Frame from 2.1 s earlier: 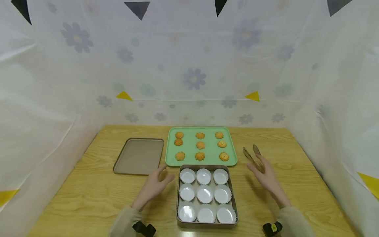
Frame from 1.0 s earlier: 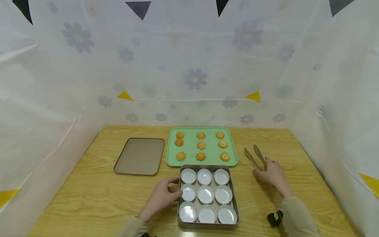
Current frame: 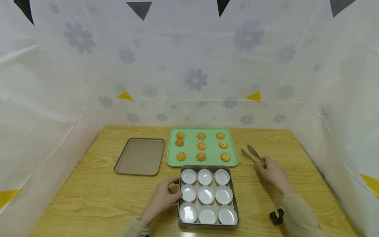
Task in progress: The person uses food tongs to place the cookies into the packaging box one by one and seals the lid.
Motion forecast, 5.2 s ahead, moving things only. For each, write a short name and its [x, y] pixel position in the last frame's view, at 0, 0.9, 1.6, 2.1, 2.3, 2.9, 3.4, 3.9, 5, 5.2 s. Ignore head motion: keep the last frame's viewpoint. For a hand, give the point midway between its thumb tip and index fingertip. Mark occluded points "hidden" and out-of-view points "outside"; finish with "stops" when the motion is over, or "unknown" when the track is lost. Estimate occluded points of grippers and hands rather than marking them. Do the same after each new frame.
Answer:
metal food tongs: [254, 157] [240, 160] [235, 160] [235, 160] [235, 160] [235, 158] [233, 154] [224, 154] [205, 169] [203, 171]
golden swirl cookie: [225, 157] [225, 157] [225, 157] [227, 156] [227, 156] [226, 153] [223, 150] [214, 149] [193, 167] [191, 169]
right hand: [261, 163] [245, 167] [241, 169] [242, 169] [242, 169] [242, 168] [237, 159] [231, 163] [213, 177] [211, 179]

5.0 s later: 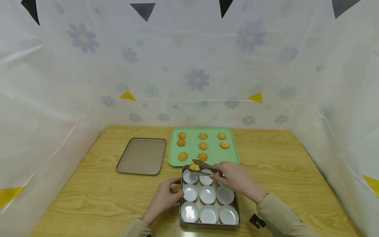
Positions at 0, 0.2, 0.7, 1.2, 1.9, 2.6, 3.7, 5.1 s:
metal food tongs: [206, 169] [204, 171] [202, 174] [201, 174] [200, 175] [200, 175] [222, 155] [233, 149]
golden swirl cookie: [194, 167] [192, 169] [191, 173] [190, 174] [190, 175] [190, 179] stops
right hand: [215, 177] [213, 179] [213, 182] [211, 181] [209, 181] [212, 182] [226, 164] [238, 157]

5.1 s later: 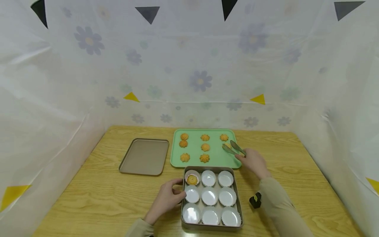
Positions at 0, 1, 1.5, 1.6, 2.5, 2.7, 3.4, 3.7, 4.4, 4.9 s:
metal food tongs: [236, 150] [235, 150] [235, 150] [235, 150] [235, 149] [235, 150] [231, 158] [229, 163] [226, 174] [222, 176]
golden swirl cookie: [228, 145] [228, 146] [228, 144] [228, 144] [226, 145] [226, 145] [220, 152] [216, 158] [211, 171] [209, 176]
right hand: [240, 159] [238, 157] [239, 158] [239, 158] [239, 158] [239, 159] [237, 169] [233, 173] [231, 180] [231, 185]

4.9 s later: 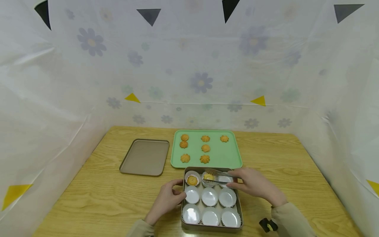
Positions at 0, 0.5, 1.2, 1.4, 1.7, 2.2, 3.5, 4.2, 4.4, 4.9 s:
metal food tongs: [222, 177] [221, 178] [220, 178] [220, 178] [219, 178] [219, 178] [234, 153] [233, 145] [232, 143] [230, 142]
right hand: [231, 186] [228, 184] [228, 183] [228, 183] [228, 184] [228, 185] [238, 162] [237, 154] [236, 152] [235, 149]

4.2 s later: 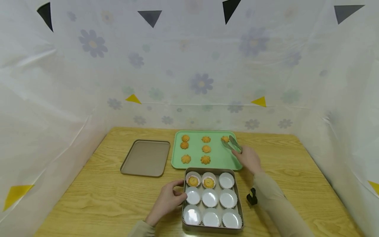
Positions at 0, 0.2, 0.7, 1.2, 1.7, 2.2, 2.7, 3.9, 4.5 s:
metal food tongs: [233, 145] [233, 144] [231, 142] [231, 142] [232, 144] [233, 147] [237, 151] [241, 162] [240, 171]
golden flower-shaped cookie: [225, 140] [225, 140] [225, 140] [226, 139] [227, 140] [227, 143] [228, 145] [227, 157] [227, 169]
right hand: [238, 154] [237, 153] [235, 149] [236, 150] [237, 152] [238, 156] [241, 161] [245, 170] [248, 178]

